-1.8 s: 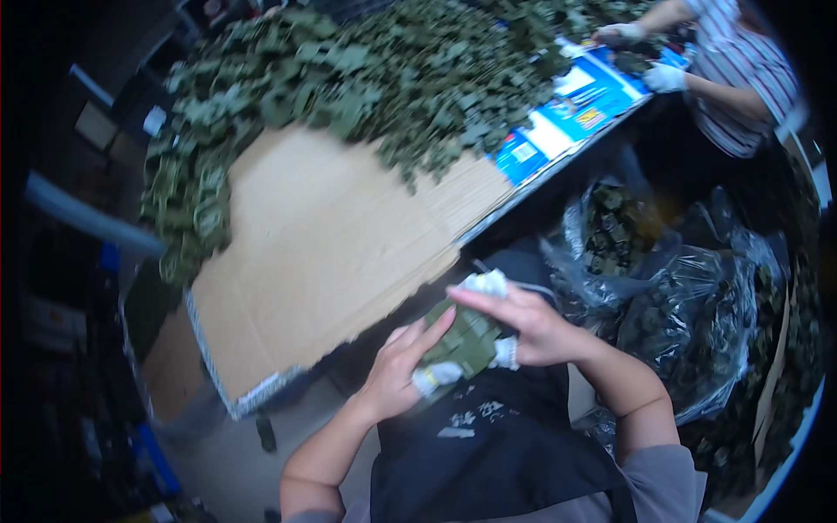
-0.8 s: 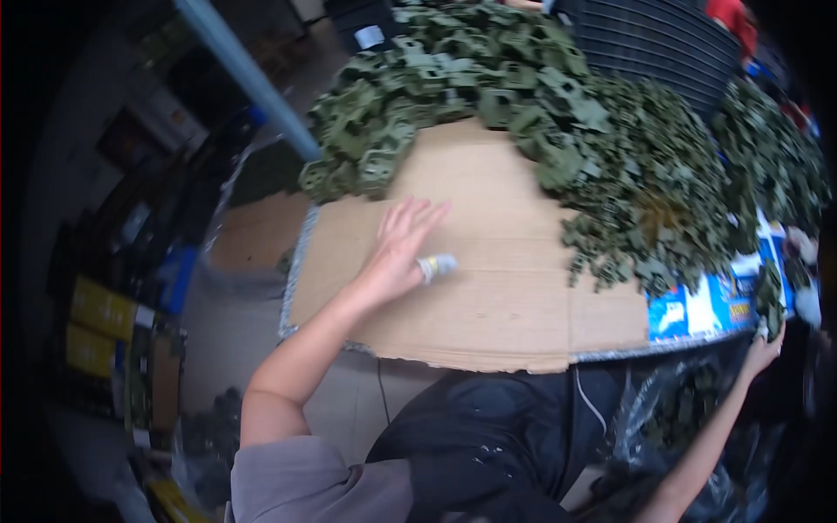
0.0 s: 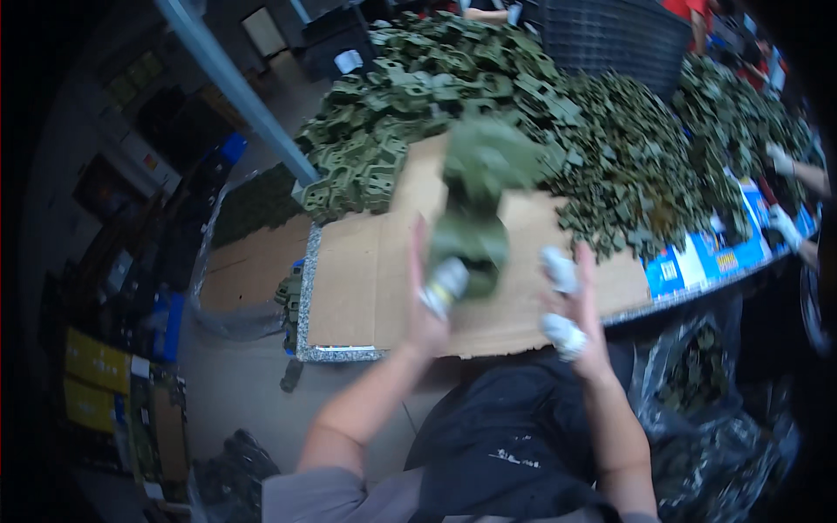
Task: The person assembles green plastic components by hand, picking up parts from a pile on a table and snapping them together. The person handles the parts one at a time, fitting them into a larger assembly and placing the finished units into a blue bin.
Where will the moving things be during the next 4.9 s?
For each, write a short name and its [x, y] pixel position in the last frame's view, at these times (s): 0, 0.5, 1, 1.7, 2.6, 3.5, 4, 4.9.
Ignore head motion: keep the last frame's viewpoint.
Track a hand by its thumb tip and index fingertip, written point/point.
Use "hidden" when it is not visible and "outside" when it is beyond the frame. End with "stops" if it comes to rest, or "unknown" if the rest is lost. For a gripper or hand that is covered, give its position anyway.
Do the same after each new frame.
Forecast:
green vehicle half shell: [471, 209] [413, 323] [501, 402] [500, 420] [508, 398] [511, 419] [509, 421] [450, 353]
green vehicle half shell with barrel: [484, 199] [527, 254] [525, 278] [525, 278] [525, 278] [525, 278] [525, 278] [463, 339]
small green plastic axle piece: hidden hidden [675, 238] [535, 413] [543, 373] [543, 390] [544, 391] hidden
left hand: [457, 268]/[408, 217] [404, 342]/[428, 326] [491, 390]/[510, 382] [516, 414]/[529, 404] [510, 379]/[522, 369] [509, 397]/[522, 387] [513, 402]/[522, 387] [468, 353]/[451, 319]
right hand: [553, 317]/[583, 250] [549, 307]/[552, 245] [672, 240]/[682, 238] [550, 434]/[542, 418] [625, 275]/[618, 251] [528, 467]/[524, 459] [525, 462]/[514, 454] [487, 411]/[497, 364]

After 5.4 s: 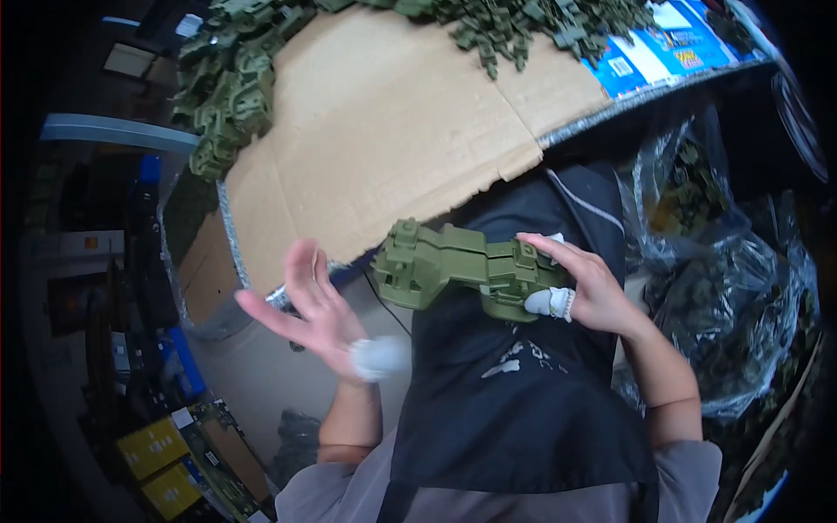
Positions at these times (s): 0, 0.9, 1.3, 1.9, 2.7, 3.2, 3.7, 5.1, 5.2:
green vehicle half shell: [464, 277] [484, 309] [485, 308] [540, 277] [707, 57] outside hidden hidden hidden
green vehicle half shell with barrel: [464, 256] [484, 295] [479, 295] [542, 258] [707, 59] outside hidden hidden hidden
green vehicle half shell: hidden hidden hidden hidden hidden [244, 98] [385, 207] [480, 293] [481, 292]
green vehicle half shell with barrel: hidden hidden hidden hidden hidden [247, 88] [395, 194] [403, 145] [403, 145]
small green plastic axle piece: hidden hidden hidden hidden hidden hidden hidden [550, 102] [534, 244]
left hand: [418, 335]/[280, 254] [454, 328]/[442, 266] [459, 331]/[458, 276] [525, 297]/[527, 227] [500, 123]/[443, 27] [267, 126]/[239, 86] [324, 218]/[329, 208] [483, 280]/[497, 255] [488, 280]/[504, 259]
right hand: [536, 300]/[525, 234] [544, 295]/[531, 244] [486, 319]/[447, 259] [566, 291]/[558, 217] [730, 100]/[745, 84] [680, 37]/[684, 18] [455, 208]/[392, 173] [569, 130]/[567, 109] [556, 257]/[551, 239]

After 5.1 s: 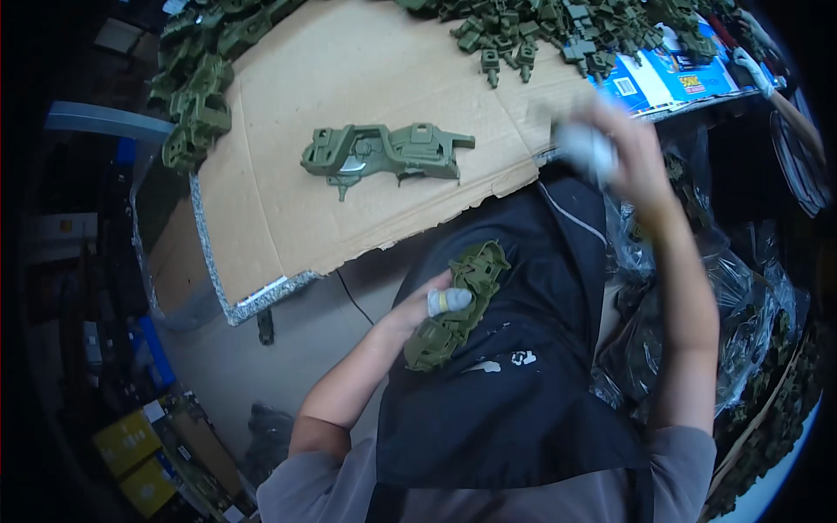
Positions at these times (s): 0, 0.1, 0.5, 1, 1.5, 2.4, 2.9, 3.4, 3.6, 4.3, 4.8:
green vehicle half shell: [458, 306] [460, 306] [460, 310] [466, 303] [462, 291] [469, 301] [428, 305] [360, 249] [361, 254] [455, 336] [452, 327]
green vehicle half shell with barrel: [385, 153] [385, 153] [385, 153] [385, 153] [385, 153] [385, 153] [385, 153] [366, 228] [367, 238] [460, 320] [451, 310]
small green plastic axle piece: [549, 118] [518, 263] [500, 281] [507, 267] [495, 245] [494, 249] [464, 345] hidden hidden hidden hidden
small green plastic axle piece: hidden hidden hidden hidden [601, 23] [485, 338] hidden hidden hidden hidden hidden
left hand: [463, 295]/[476, 266] [468, 295]/[483, 271] [482, 300]/[490, 274] [480, 305]/[489, 271] [452, 275]/[466, 254] [460, 275]/[469, 258] [406, 294]/[426, 266] [385, 256]/[339, 218] [370, 256]/[348, 223] [448, 335]/[481, 287] [419, 347]/[403, 271]
right hand: [566, 149]/[567, 126] [540, 276]/[537, 259] [525, 300]/[507, 282] [524, 289]/[506, 272] [620, 48]/[615, 38] [510, 346]/[498, 340] [456, 239]/[419, 196] [417, 305]/[407, 246] [439, 318]/[417, 251] [509, 326]/[486, 297] [506, 323]/[495, 284]

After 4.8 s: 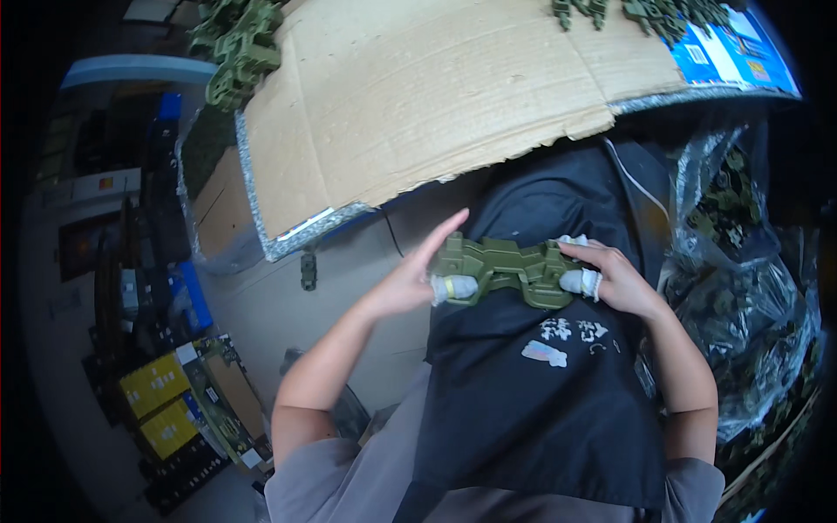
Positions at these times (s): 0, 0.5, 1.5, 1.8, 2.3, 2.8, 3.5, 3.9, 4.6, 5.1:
green vehicle half shell: [507, 278] [507, 273] [653, 194] [673, 192] hidden hidden hidden hidden hidden hidden
green vehicle half shell with barrel: [507, 261] [502, 258] [625, 163] [657, 174] hidden hidden hidden hidden hidden hidden
green vehicle half shell: hidden hidden hidden hidden [249, 45] [422, 44] [356, 190] [489, 250] [510, 264] [515, 250]
green vehicle half shell with barrel: hidden hidden hidden hidden [259, 35] [445, 50] [449, 99] stops
small green plastic axle piece: hidden hidden hidden hidden hidden hidden hidden outside [560, 233] [560, 211]
left hand: [470, 295]/[461, 212] [480, 289]/[490, 230] [539, 278]/[510, 50] [592, 238]/[643, 95] [273, 47]/[240, 53] [415, 100]/[331, 61] [322, 214]/[354, 157] [500, 247]/[508, 185] [536, 258]/[547, 226] [538, 248]/[547, 212]
right hand: [564, 283]/[556, 239] [522, 273]/[480, 212] [695, 250]/[750, 169] [712, 246]/[735, 185] unknown

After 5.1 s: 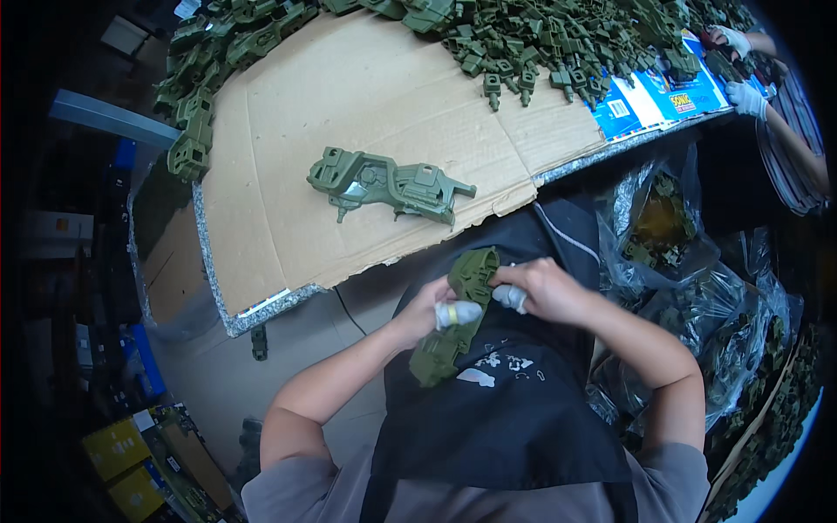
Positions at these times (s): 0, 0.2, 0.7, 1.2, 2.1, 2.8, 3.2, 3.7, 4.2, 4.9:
green vehicle half shell: [454, 316] [461, 298] [472, 307] [476, 314] [329, 262] [460, 292] [472, 349] [471, 345] [454, 329] [501, 290]
green vehicle half shell with barrel: [388, 187] [388, 187] [388, 187] [388, 187] [412, 147] [458, 272] [476, 334] [476, 331] [453, 320] [510, 278]
small green plastic axle piece: [492, 276] [494, 244] [502, 264] [506, 269] [391, 273] hidden hidden hidden hidden hidden
small green plastic axle piece: hidden hidden [513, 322] [492, 349] hidden hidden hidden hidden hidden hidden
left hand: [474, 313]/[480, 278] [468, 278]/[472, 251] [471, 293]/[475, 275] [474, 294]/[481, 281] [293, 273]/[328, 238] [456, 354]/[347, 249] [469, 353]/[504, 306] [471, 351]/[494, 300] [424, 355]/[421, 297] [491, 320]/[454, 230]
right hand: [522, 294]/[496, 283] [548, 104]/[539, 79] [545, 336]/[534, 316] [514, 363]/[509, 357] [453, 213]/[455, 146] [528, 333]/[527, 263] [522, 350]/[503, 311] [511, 346]/[499, 310] [439, 351]/[421, 297] [530, 286]/[537, 206]

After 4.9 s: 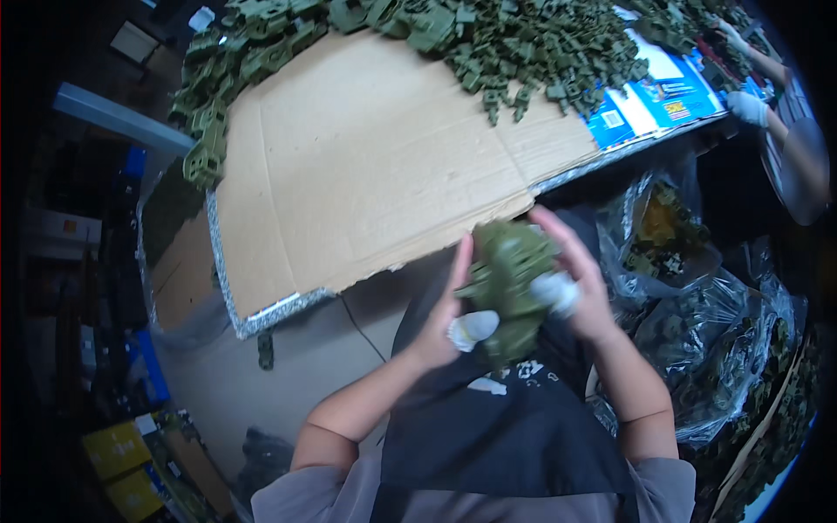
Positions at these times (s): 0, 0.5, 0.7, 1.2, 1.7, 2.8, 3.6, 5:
green vehicle half shell: [504, 290] [557, 244] [543, 230] [563, 209] [558, 200] [578, 183] outside hidden
green vehicle half shell with barrel: [513, 280] [546, 225] [535, 209] [557, 197] [553, 193] [578, 178] outside hidden
green vehicle half shell: [205, 146] [205, 146] [205, 146] [205, 146] [205, 146] [205, 146] [202, 151] [309, 249]
green vehicle half shell with barrel: hidden hidden hidden hidden hidden hidden [205, 144] [383, 143]
left hand: [494, 317]/[460, 235] [484, 312]/[442, 156] [498, 269]/[471, 154] [513, 201]/[514, 160] [521, 188]/[519, 146] [573, 222]/[578, 127] [211, 175]/[170, 177] [305, 261]/[299, 224]
right hand: [530, 285]/[538, 212] [603, 272]/[629, 193] [600, 277]/[612, 195] [607, 228]/[607, 186] [606, 210]/[596, 185] [580, 198]/[596, 124] [660, 22]/[661, 8] [415, 186]/[408, 117]

